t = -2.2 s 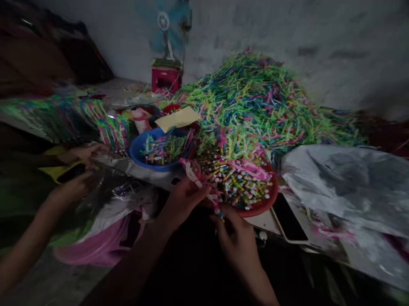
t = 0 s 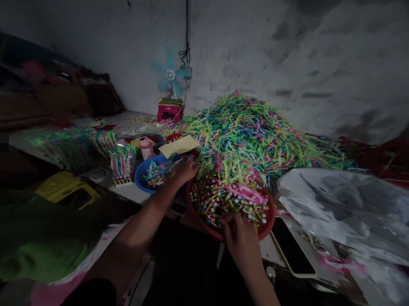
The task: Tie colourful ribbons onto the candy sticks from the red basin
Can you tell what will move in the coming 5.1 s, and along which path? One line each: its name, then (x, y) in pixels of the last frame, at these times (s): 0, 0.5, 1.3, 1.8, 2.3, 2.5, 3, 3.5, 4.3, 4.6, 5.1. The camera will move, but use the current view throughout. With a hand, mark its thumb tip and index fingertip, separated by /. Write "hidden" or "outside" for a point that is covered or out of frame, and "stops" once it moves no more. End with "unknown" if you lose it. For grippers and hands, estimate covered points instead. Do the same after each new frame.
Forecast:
green and white ribbon: hidden hidden (199, 216) (211, 255) (202, 227) (200, 226) (194, 224) (171, 185) hidden hidden hidden
striped candy stick: hidden (230, 228) (222, 240) (226, 234) (221, 246) (220, 250) (211, 257) (180, 221) hidden hidden hidden
pink and white ribbon: hidden hidden hidden hidden hidden hidden hidden hidden (249, 193) (228, 184) (210, 202)
right hand: (223, 221)/(224, 220) (232, 235)/(228, 224) (213, 236)/(211, 240) (222, 237)/(223, 235) (227, 255)/(225, 249) (221, 254)/(222, 249) (212, 261)/(211, 276) (224, 232)/(218, 227) (229, 230)/(225, 231) (228, 227)/(224, 228) (238, 230)/(237, 225)

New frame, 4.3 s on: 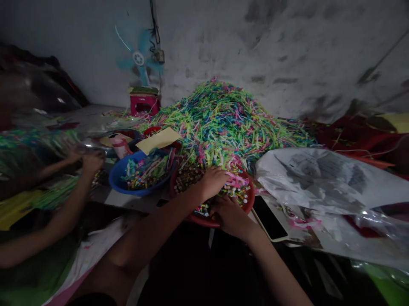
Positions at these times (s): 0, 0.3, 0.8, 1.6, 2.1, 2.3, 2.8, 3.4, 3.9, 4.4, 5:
pink and white ribbon: (231, 178) (210, 173) (194, 193) (195, 200) (176, 197) (147, 163) hidden hidden hidden hidden hidden
striped candy stick: hidden hidden (226, 215) (216, 215) (201, 225) (157, 189) hidden hidden hidden hidden hidden
pale yellow-green ribbon: hidden hidden hidden hidden hidden hidden (208, 157) (190, 186) (190, 201) (189, 204) (172, 186)
striped candy stick: hidden hidden hidden hidden hidden hidden hidden (238, 210) (214, 218) (213, 219) (190, 221)
left hand: (227, 182)/(234, 181) (214, 177)/(215, 175) (201, 190)/(199, 181) (203, 195)/(201, 187) (183, 194)/(183, 187) (158, 169)/(153, 160) (215, 165)/(209, 160) (203, 192)/(204, 189) (200, 205)/(199, 192) (200, 208)/(199, 196) (182, 194)/(180, 184)
right hand: (216, 216)/(211, 218) (213, 214)/(210, 216) (222, 215)/(221, 211) (219, 218)/(216, 215) (213, 215)/(212, 211) (229, 201)/(231, 194) (224, 202)/(224, 197) (231, 211)/(236, 213) (218, 223)/(214, 217) (217, 224)/(214, 222) (220, 214)/(223, 203)

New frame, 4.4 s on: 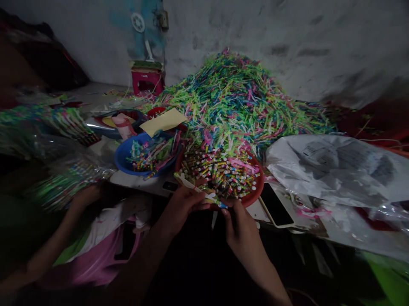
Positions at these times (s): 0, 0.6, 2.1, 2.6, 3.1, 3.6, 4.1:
pale yellow-green ribbon: (195, 189) (177, 169) hidden hidden hidden hidden hidden
striped candy stick: (220, 204) (196, 204) hidden hidden hidden hidden hidden
pink and white ribbon: hidden hidden (230, 197) (209, 195) (202, 196) (197, 188) (195, 190)
striped candy stick: hidden hidden hidden hidden (225, 213) (221, 207) (216, 211)
left hand: (206, 192)/(205, 181) (187, 178)/(185, 168) (220, 213)/(225, 195) (219, 204)/(214, 197) (211, 197)/(208, 189) (205, 189)/(204, 179) (203, 190)/(203, 180)
right hand: (224, 210)/(221, 208) (227, 200)/(230, 188) unknown

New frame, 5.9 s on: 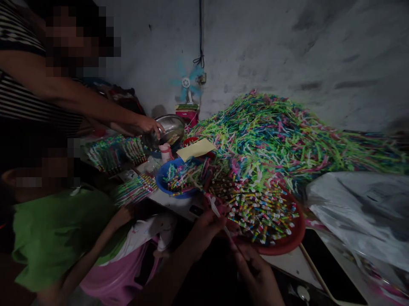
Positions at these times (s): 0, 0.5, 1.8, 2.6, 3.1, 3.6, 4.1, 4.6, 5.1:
pink and white ribbon: (218, 212) (183, 171) hidden hidden hidden hidden hidden hidden hidden
pink and white ribbon: hidden hidden hidden hidden (232, 170) (233, 165) (247, 201) (245, 244) (225, 208)
striped candy stick: hidden hidden hidden hidden (260, 228) (256, 223) (285, 228) (264, 259) (258, 238)
left hand: (226, 216)/(227, 209) (185, 191)/(184, 178) (183, 183)/(192, 177) (235, 182)/(237, 182) (231, 170)/(233, 167) (234, 169)/(232, 166) (223, 202)/(228, 196) (239, 223)/(238, 206) (235, 210)/(231, 199)
right hand: (236, 255)/(230, 248) (244, 262)/(238, 257) (261, 262)/(253, 254) (271, 224)/(266, 220) (260, 233)/(259, 226) (257, 229)/(256, 224) (274, 228)/(276, 218) (248, 249)/(246, 254) (262, 245)/(257, 237)

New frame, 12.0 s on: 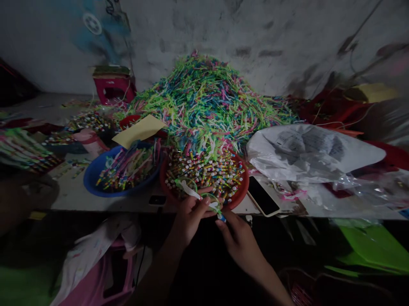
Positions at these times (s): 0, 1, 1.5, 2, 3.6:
green and white ribbon: (201, 197) (193, 205) hidden hidden hidden
striped candy stick: (221, 217) (214, 225) hidden hidden hidden
left hand: (210, 196)/(210, 186) (205, 208)/(209, 201) unknown
right hand: (218, 220)/(213, 216) (210, 227)/(207, 231) unknown

